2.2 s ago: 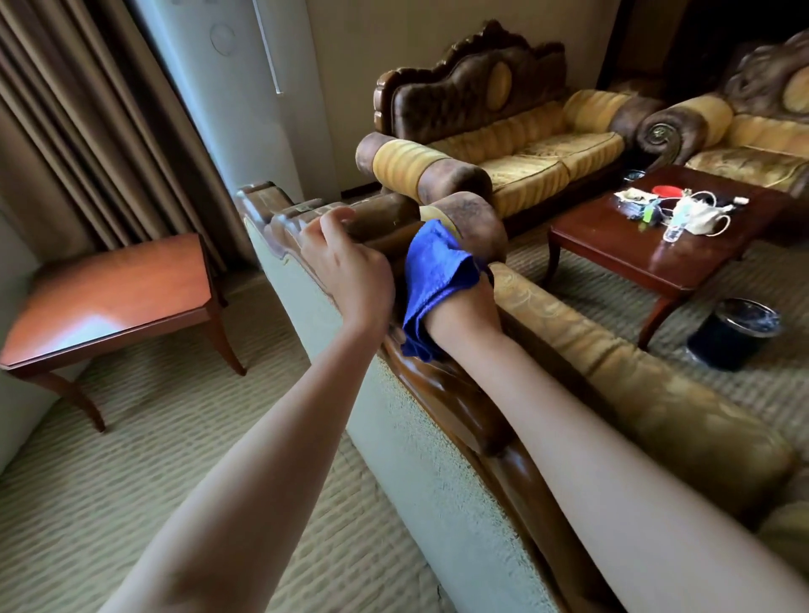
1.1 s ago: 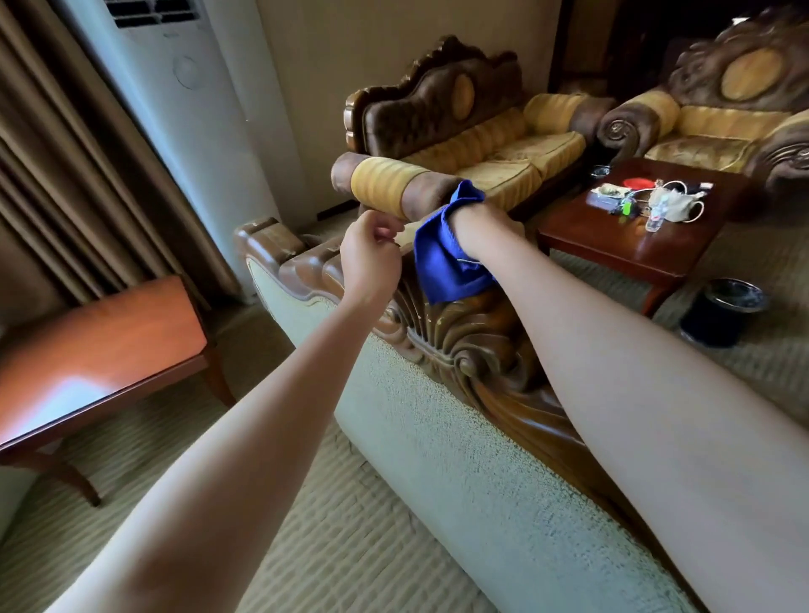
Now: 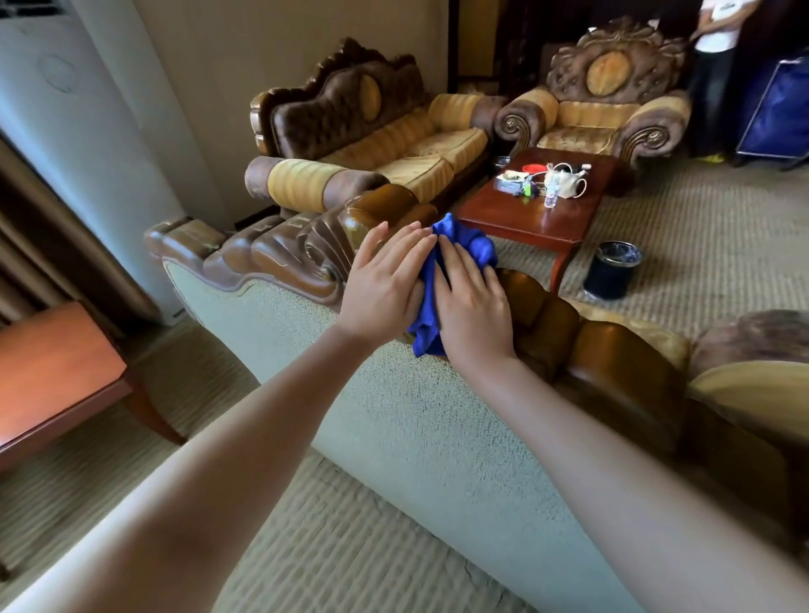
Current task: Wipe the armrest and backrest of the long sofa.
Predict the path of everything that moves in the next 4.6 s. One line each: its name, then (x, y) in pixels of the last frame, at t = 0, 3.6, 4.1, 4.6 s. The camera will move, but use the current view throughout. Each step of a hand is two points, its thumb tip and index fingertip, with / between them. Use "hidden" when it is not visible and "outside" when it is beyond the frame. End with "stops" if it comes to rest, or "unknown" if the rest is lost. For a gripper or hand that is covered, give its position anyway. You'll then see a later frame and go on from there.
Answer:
blue cleaning cloth: (445, 265) hidden hidden (379, 228)
left hand: (419, 265)/(426, 239) (273, 269)/(286, 256) (240, 251)/(256, 245) (259, 224)/(269, 214)

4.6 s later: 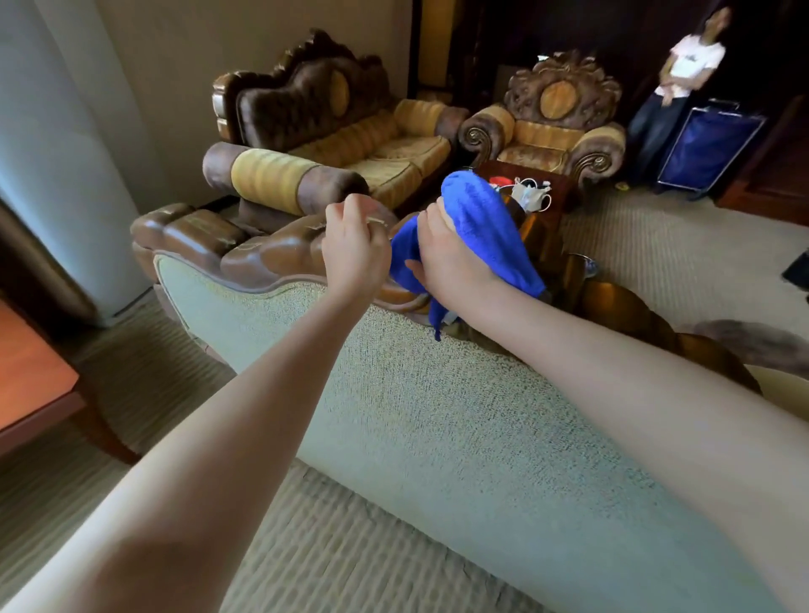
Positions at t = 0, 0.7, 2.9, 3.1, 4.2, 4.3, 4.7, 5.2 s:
blue cleaning cloth: (478, 238) (474, 196) (473, 222) (494, 225) (483, 218) (482, 217) (479, 237) (539, 256)
left hand: (369, 227)/(371, 216) (399, 231)/(410, 234) (469, 168)/(456, 188) (468, 168)/(456, 186) unknown
right hand: (406, 270)/(415, 260) (412, 207)/(424, 209) (487, 237)/(474, 244) (496, 237)/(477, 248) unknown

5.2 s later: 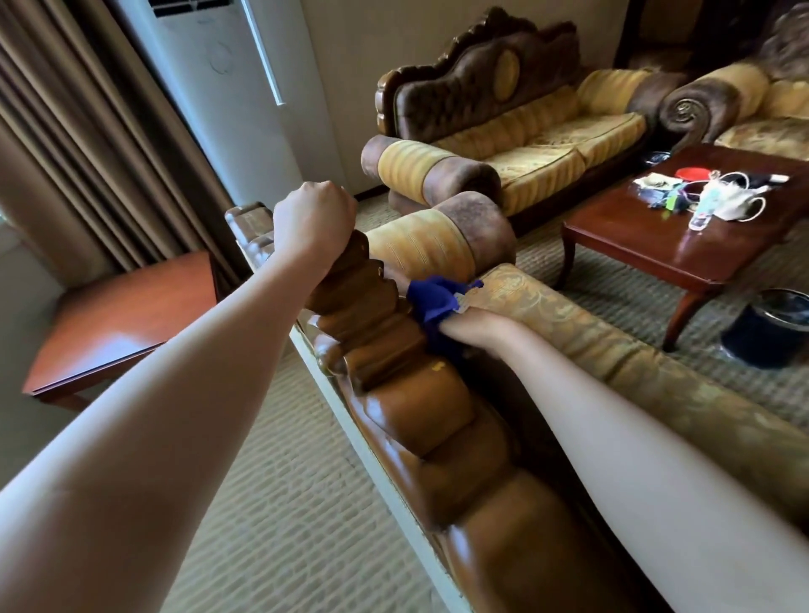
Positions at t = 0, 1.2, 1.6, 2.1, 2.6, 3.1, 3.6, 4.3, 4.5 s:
blue cleaning cloth: (435, 305) (318, 228) (338, 215) (315, 233) (296, 248) (310, 229) (260, 244) (278, 279) (280, 326)
left hand: (333, 193)/(331, 213) (285, 216)/(265, 187) (338, 216)/(349, 214) unknown
right hand: (431, 317)/(429, 322) (343, 234)/(353, 219) (340, 214)/(351, 237) unknown

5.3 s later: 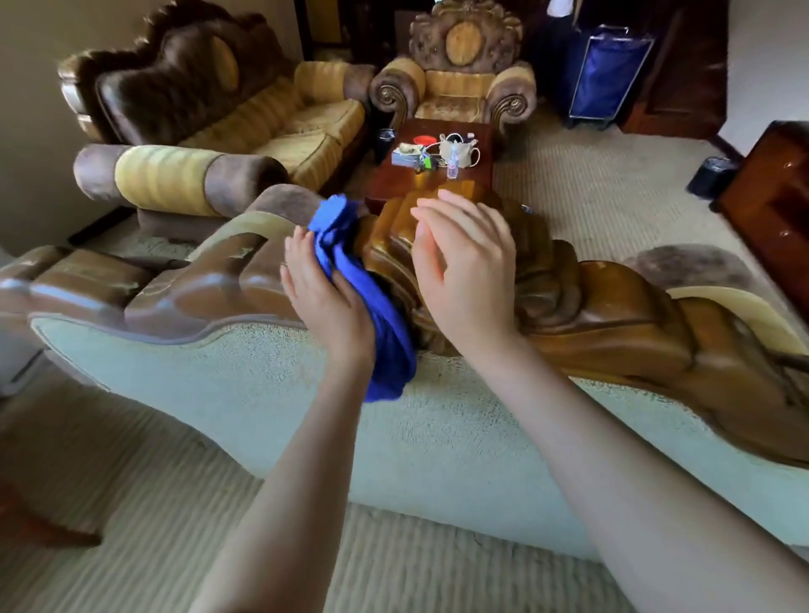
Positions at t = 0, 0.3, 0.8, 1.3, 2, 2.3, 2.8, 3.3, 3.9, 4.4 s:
blue cleaning cloth: (367, 297) (394, 290) (338, 283) (380, 317) (342, 355) (432, 352) (328, 333) (404, 305) (368, 321) (373, 323)
left hand: (319, 272)/(306, 236) (395, 263)/(371, 235) (314, 279)/(316, 262) (359, 309)/(347, 315) (327, 307)/(329, 235) (323, 310)/(325, 239) (309, 283)/(323, 236) (317, 296)/(323, 238) (319, 304)/(324, 239) (322, 310)/(325, 239)
right hand: (430, 218)/(418, 210) (416, 231)/(404, 221) (344, 364)/(363, 365) (434, 344)/(432, 343) (324, 356)/(336, 320) (487, 356)/(508, 343) (343, 330)/(346, 297) (351, 289)/(342, 273) (383, 323)/(375, 295) (402, 316)/(394, 289)

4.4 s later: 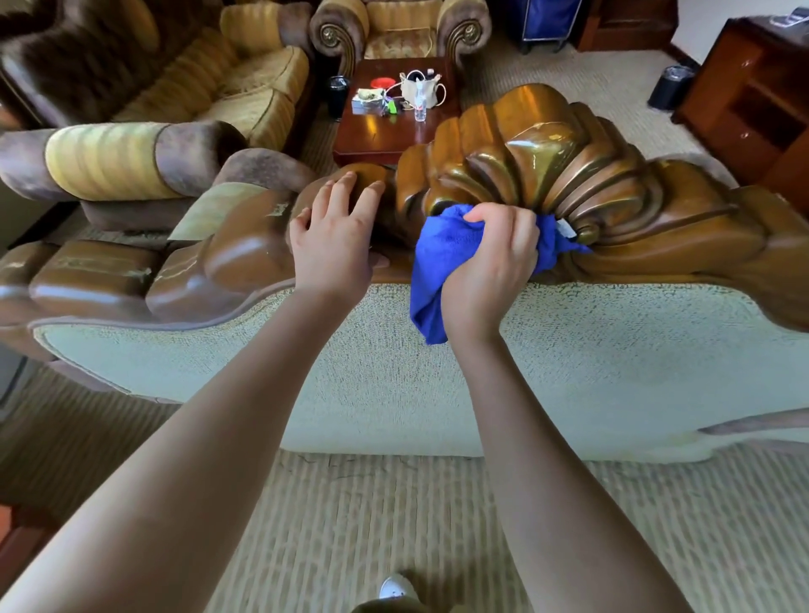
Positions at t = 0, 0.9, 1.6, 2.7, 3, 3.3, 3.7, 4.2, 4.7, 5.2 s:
blue cleaning cloth: (453, 259) (470, 259) (490, 214) (482, 254) (483, 211) (493, 242) (485, 217) (481, 217) (459, 162) (460, 189)
left hand: (379, 260)/(372, 181) (384, 260)/(378, 186) (431, 222)/(418, 140) (435, 232)/(416, 139) (435, 230)/(416, 136) (434, 231)/(415, 137) (434, 230)/(415, 136) (434, 229)/(412, 132) (429, 221)/(422, 177) (415, 204)/(410, 158)
right hand: (486, 246)/(471, 219) (509, 223)/(488, 209) (452, 193)/(447, 195) (522, 231)/(505, 207) (494, 170)/(486, 159) (528, 201)/(510, 188) (500, 174)/(482, 170) (506, 171)/(482, 168) (421, 106)/(409, 112) (431, 147)/(417, 151)

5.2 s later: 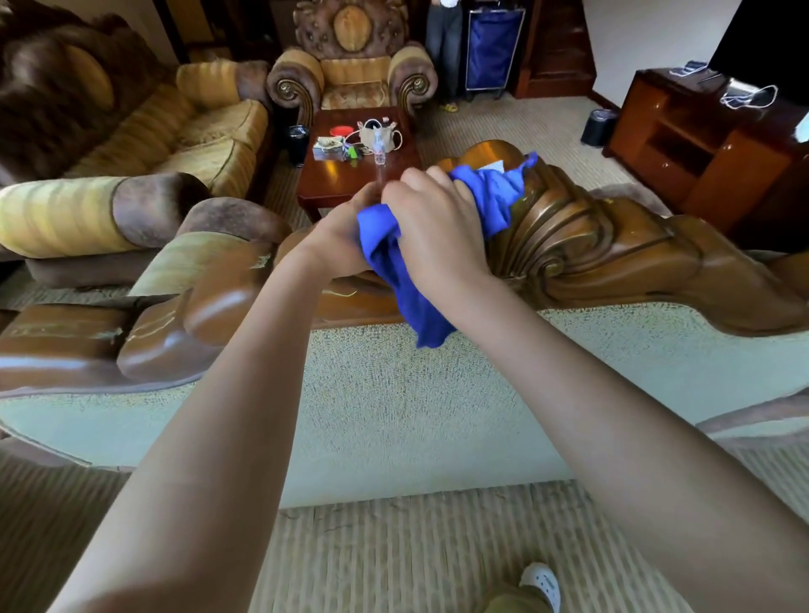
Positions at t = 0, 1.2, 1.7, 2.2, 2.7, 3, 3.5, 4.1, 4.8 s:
blue cleaning cloth: (436, 234) (515, 337) (550, 307) (512, 307) (493, 298) (492, 291) (473, 283) (477, 291) (514, 283)
left hand: (393, 248)/(384, 206) (469, 337)/(463, 311) (537, 310)/(537, 333) (499, 304)/(496, 338) (474, 297)/(477, 324) (470, 292)/(471, 323) (456, 298)/(447, 324) (461, 294)/(467, 311) (489, 310)/(503, 308)
right hand: (408, 199)/(394, 202) (539, 328)/(530, 307) (551, 312)/(562, 295) (506, 303)/(516, 301) (486, 293)/(490, 287) (484, 291)/(484, 286) (487, 298)/(490, 272) (484, 290)/(489, 284) (519, 290)/(521, 277)

